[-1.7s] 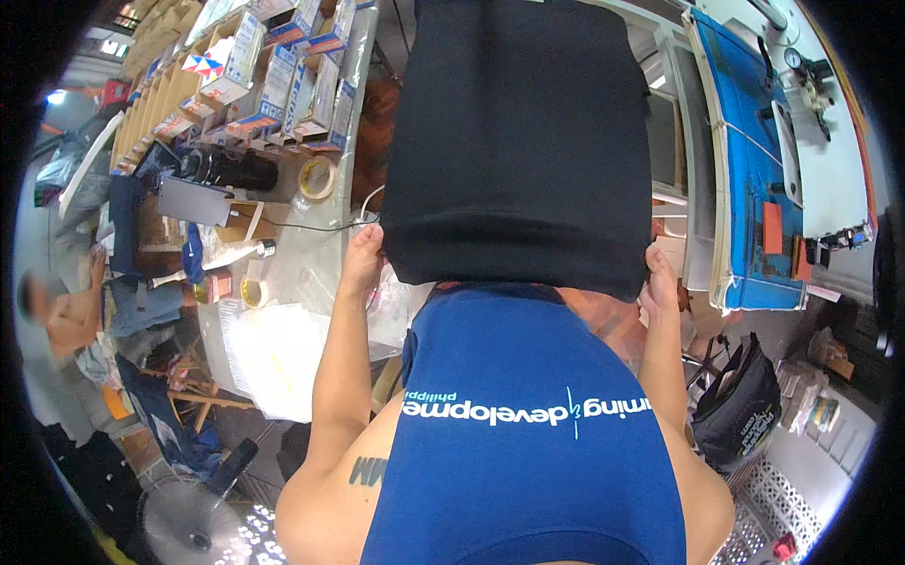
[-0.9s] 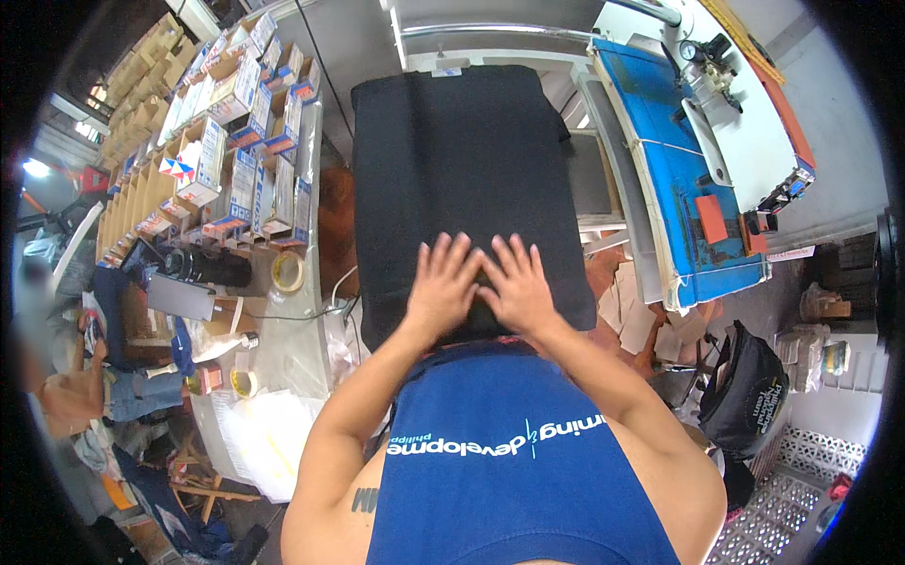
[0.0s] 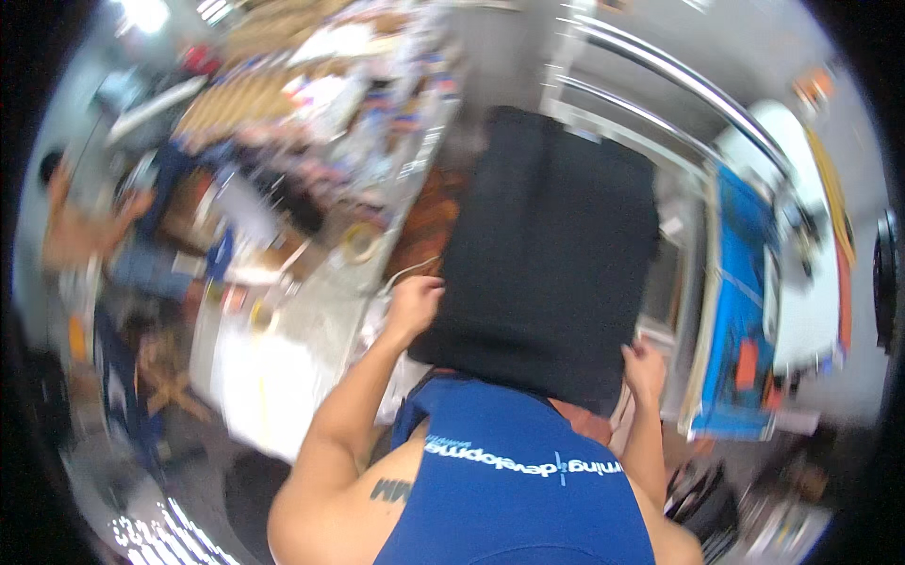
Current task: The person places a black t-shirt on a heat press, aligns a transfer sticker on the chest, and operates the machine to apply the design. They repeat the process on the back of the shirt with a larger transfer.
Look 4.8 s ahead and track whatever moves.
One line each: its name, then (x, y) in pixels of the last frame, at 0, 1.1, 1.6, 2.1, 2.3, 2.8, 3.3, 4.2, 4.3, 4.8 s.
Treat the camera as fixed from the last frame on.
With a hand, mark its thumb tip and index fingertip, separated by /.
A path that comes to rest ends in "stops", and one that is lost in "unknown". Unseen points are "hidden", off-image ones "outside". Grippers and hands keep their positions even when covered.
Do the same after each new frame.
transfer sticker with yellow script: hidden hidden hidden hidden hidden hidden (288, 367) (477, 292) (479, 292) (538, 280)
white transfer film with yellow print: hidden hidden hidden (279, 399) (326, 345) (323, 317) stops
left hand: (436, 286)/(436, 276) (283, 393)/(260, 391) (285, 397)/(261, 394) (294, 384)/(276, 378) (335, 336)/(320, 321) (281, 398)/(263, 394) (296, 366)/(293, 365) (280, 379)/(277, 379) (307, 336)/(307, 330) (519, 253)/(520, 252)
right hand: (626, 347)/(633, 346) (522, 281)/(526, 254) (521, 279)/(525, 255) (520, 279)/(525, 254) (521, 277)/(526, 252) (523, 279)/(528, 254) (507, 283)/(507, 262) (473, 295)/(475, 292) (472, 294)/(478, 293) (565, 284)/(562, 274)

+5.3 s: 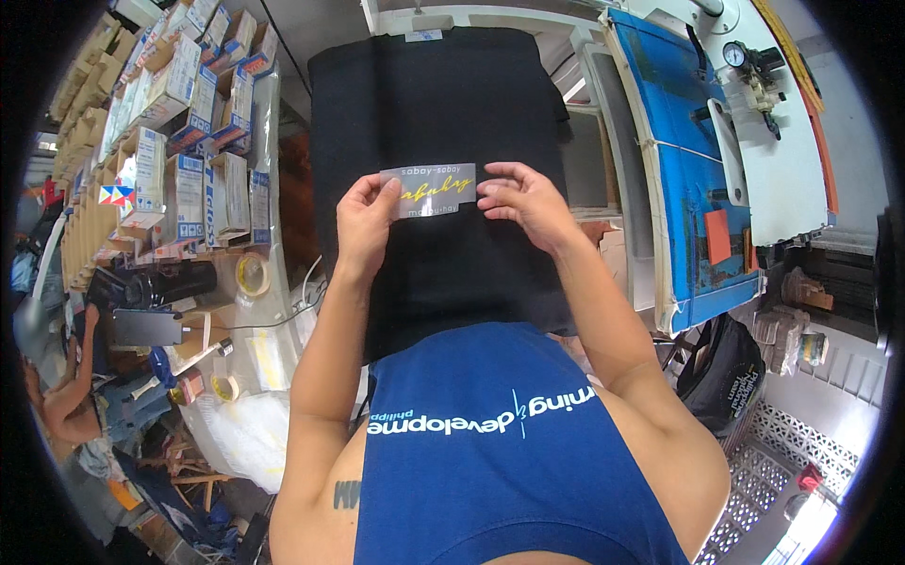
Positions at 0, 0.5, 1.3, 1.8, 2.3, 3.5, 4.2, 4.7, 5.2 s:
transfer sticker with yellow script: (430, 191) (433, 152) (439, 99) (436, 98) stops
left hand: (397, 181)/(400, 180) (385, 156)/(385, 149) (425, 147)/(409, 116) (413, 146)/(399, 123) stops
right hand: (491, 188)/(487, 169) (473, 152)/(475, 138) (450, 144)/(467, 111) (451, 143)/(470, 110) (451, 142)/(472, 108) (457, 134)/(471, 108) stops

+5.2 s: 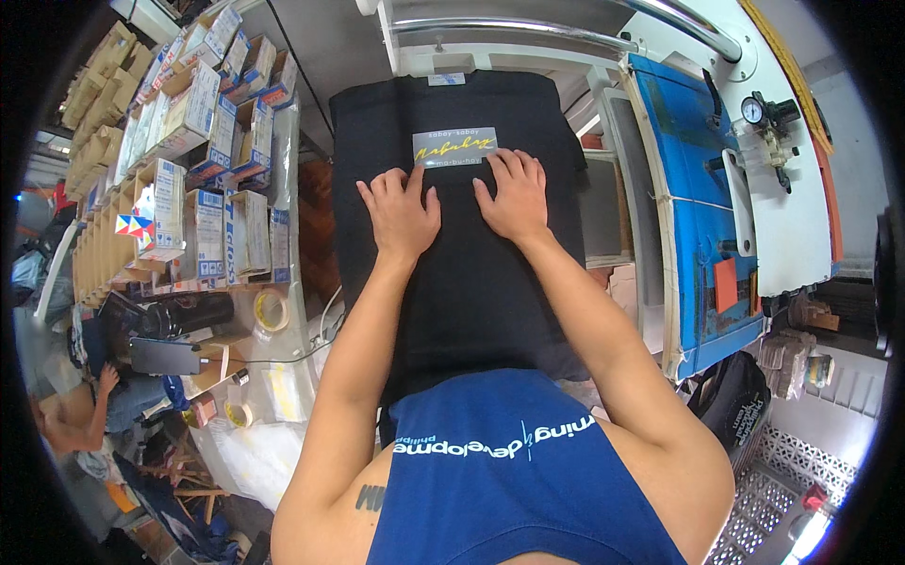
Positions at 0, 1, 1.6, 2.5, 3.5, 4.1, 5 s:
black t-shirt: (458, 215) (457, 226) (460, 221) (461, 220) (473, 226) stops
heat press swing head with blue platen: (731, 205) (731, 205) (731, 205) (731, 205) (732, 197) (717, 207) (518, 282)
left hand: (430, 193)/(417, 168) (314, 180)/(344, 182) (280, 167)/(291, 159) (309, 193)/(312, 193) (413, 168)/(407, 151) (411, 167)/(405, 152) (371, 364)/(371, 359)
right hand: (480, 183)/(493, 156) (584, 148)/(565, 148) (611, 131)/(595, 125) (595, 166)/(596, 161) (751, 266)/(772, 275) (737, 282)/(753, 281) (503, 355)/(615, 344)

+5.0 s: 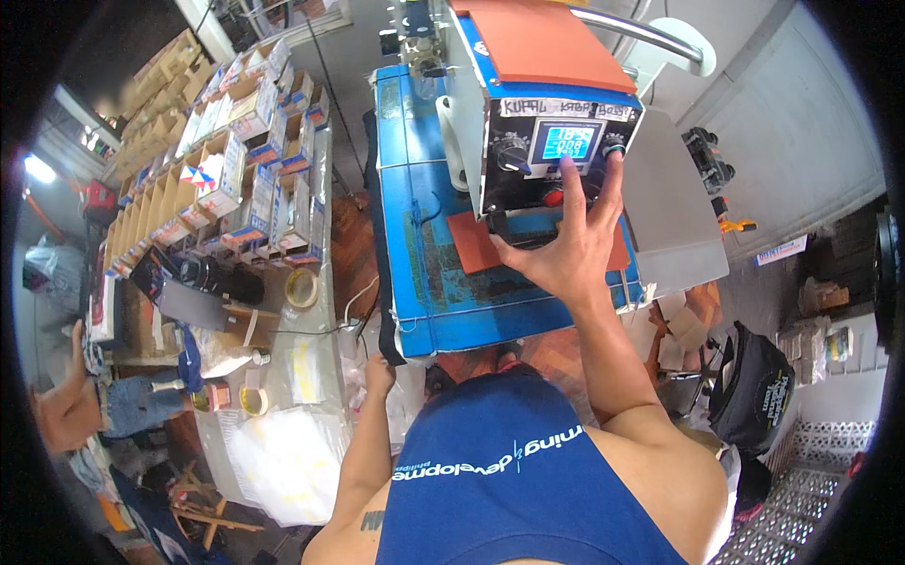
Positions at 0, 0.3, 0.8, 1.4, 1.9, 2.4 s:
heat press swing head with blue platen: (509, 177) (480, 181) stops
left hand: (391, 359)/(391, 355) (414, 408)/(413, 413) (452, 422)/(444, 426) (466, 418)/(460, 417) (461, 439)/(464, 438) (467, 444)/(468, 448)
right hand: (507, 232)/(569, 154) (506, 238)/(554, 179) (482, 234)/(496, 227) (477, 248)/(480, 214) (473, 249)/(482, 220) (473, 243)/(476, 211)

